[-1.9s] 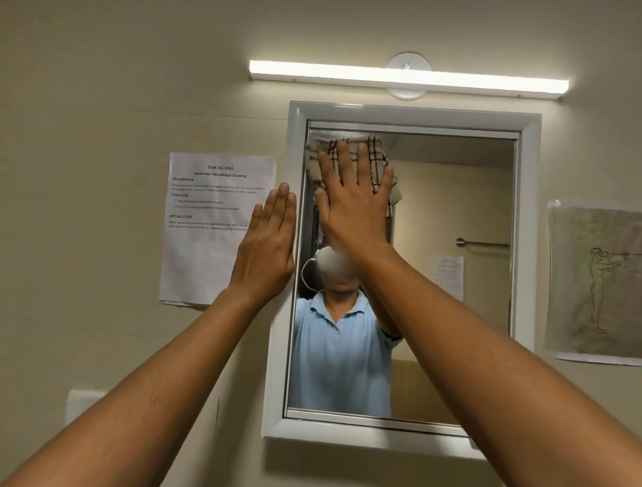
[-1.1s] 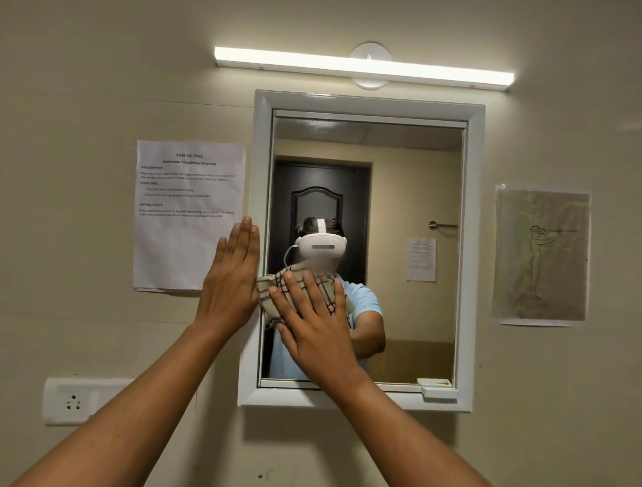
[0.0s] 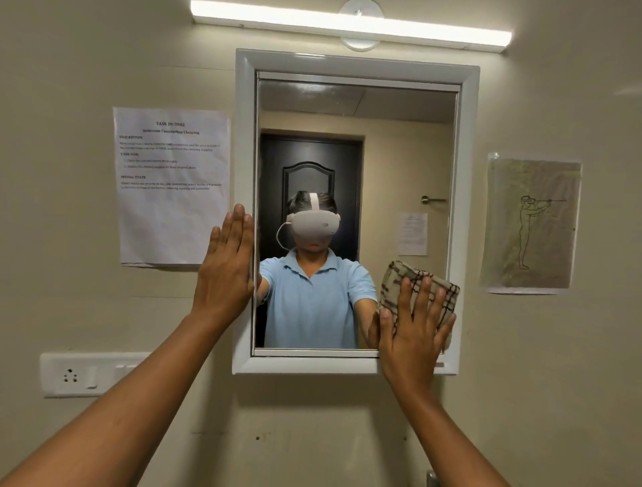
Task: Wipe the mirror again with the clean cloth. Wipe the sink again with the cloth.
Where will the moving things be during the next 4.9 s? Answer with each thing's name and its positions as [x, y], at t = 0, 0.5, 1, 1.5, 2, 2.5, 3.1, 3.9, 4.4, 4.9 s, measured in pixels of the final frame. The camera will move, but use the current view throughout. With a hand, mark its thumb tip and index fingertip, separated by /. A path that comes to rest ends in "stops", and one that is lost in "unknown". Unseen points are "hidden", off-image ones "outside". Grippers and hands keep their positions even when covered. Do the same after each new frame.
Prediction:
beige checked cloth: [419, 297] [327, 227] [281, 291] [363, 275] [421, 298] [331, 300] [285, 333] [365, 451] outside outside
left hand: [248, 258]/[246, 216] [243, 269]/[243, 220] [246, 277]/[235, 240] [254, 309]/[244, 268] [253, 311]/[243, 269] [239, 313]/[241, 271] [233, 336]/[233, 291] [248, 432]/[237, 383] outside outside
right hand: [390, 311]/[413, 283] [297, 242]/[315, 207] [256, 313]/[266, 275] [339, 295]/[350, 261] [387, 304]/[421, 285] [296, 312]/[326, 284] [267, 369]/[269, 330] [357, 461]/[372, 422] outside outside

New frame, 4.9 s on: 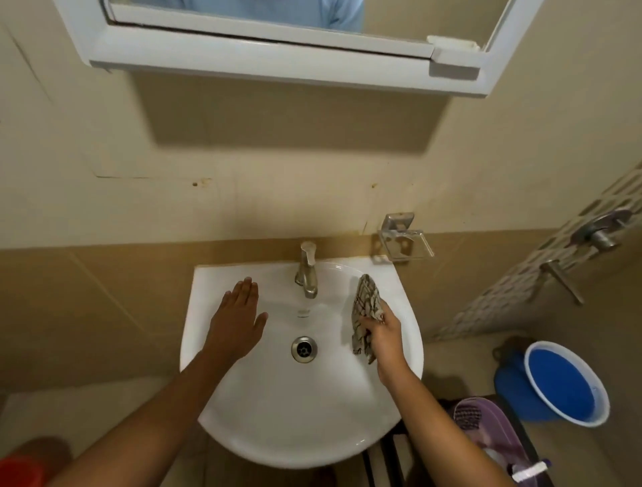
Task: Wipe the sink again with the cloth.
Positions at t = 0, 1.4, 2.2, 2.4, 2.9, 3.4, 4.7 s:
beige checked cloth: [366, 315] [392, 278] [336, 286] [302, 299] [274, 272] [236, 290] [199, 369]
left hand: [264, 310]/[251, 280] [265, 297]/[239, 276] [264, 295]/[238, 273] [253, 300]/[234, 274] [222, 307]/[208, 276] [219, 312]/[210, 282] [167, 359]/[176, 347]
right hand: [363, 322]/[365, 295] [378, 295]/[383, 275] [329, 313]/[321, 287] [303, 325]/[290, 299] [265, 288]/[275, 270] [219, 309]/[225, 285] [179, 402]/[185, 357]

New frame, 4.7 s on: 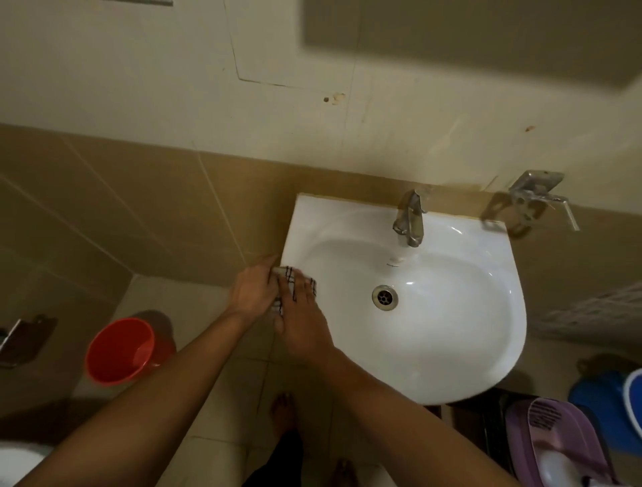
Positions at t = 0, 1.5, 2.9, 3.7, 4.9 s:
beige checked cloth: [294, 286] [392, 379] [470, 281] [328, 311] [444, 260]
left hand: [270, 270]/[277, 262] [296, 329]/[305, 311] [315, 275]/[312, 237] [306, 269]/[316, 231] [304, 266]/[315, 232]
right hand: [275, 309]/[284, 273] [385, 390]/[394, 377] [468, 305]/[460, 283] [323, 321]/[322, 293] [431, 258]/[446, 262]

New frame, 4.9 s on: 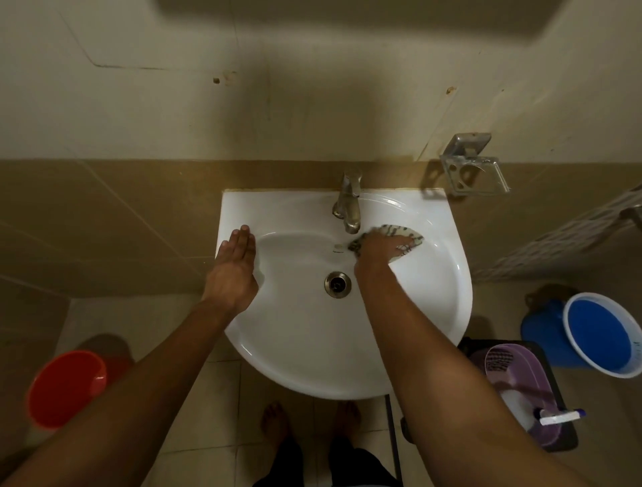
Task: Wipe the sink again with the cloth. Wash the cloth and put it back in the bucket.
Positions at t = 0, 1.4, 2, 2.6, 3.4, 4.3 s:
beige checked cloth: [389, 239] [311, 315] [289, 305] [337, 299] [385, 300] [588, 343]
left hand: [242, 273]/[247, 233] [238, 270]/[246, 230] [258, 264]/[266, 260] [300, 271]/[308, 259] [338, 289]/[353, 286] [498, 313]/[509, 313]
right hand: [375, 240]/[392, 240] [310, 327]/[305, 308] [308, 319]/[296, 293] [374, 277]/[338, 272] [425, 294]/[408, 287] outside

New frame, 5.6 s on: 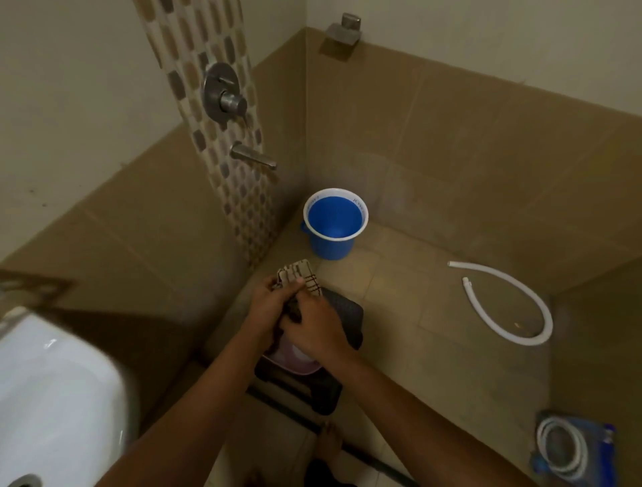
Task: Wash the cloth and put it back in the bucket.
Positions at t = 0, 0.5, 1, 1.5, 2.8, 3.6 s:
beige checked cloth: [298, 282] [300, 282] [279, 313] [273, 329] [286, 326] [286, 325]
white spray bottle: [303, 353] [303, 353] [303, 353] [303, 353] [308, 334] [305, 332]
left hand: [302, 281]/[302, 279] [290, 288]/[295, 277] [268, 318]/[273, 302] [270, 325]/[277, 329] [289, 337]/[280, 321] [293, 345]/[284, 324]
right hand: [279, 312]/[287, 283] [311, 292]/[309, 286] [289, 316]/[292, 295] [287, 321]/[275, 310] [304, 328]/[325, 322] [309, 322]/[323, 317]

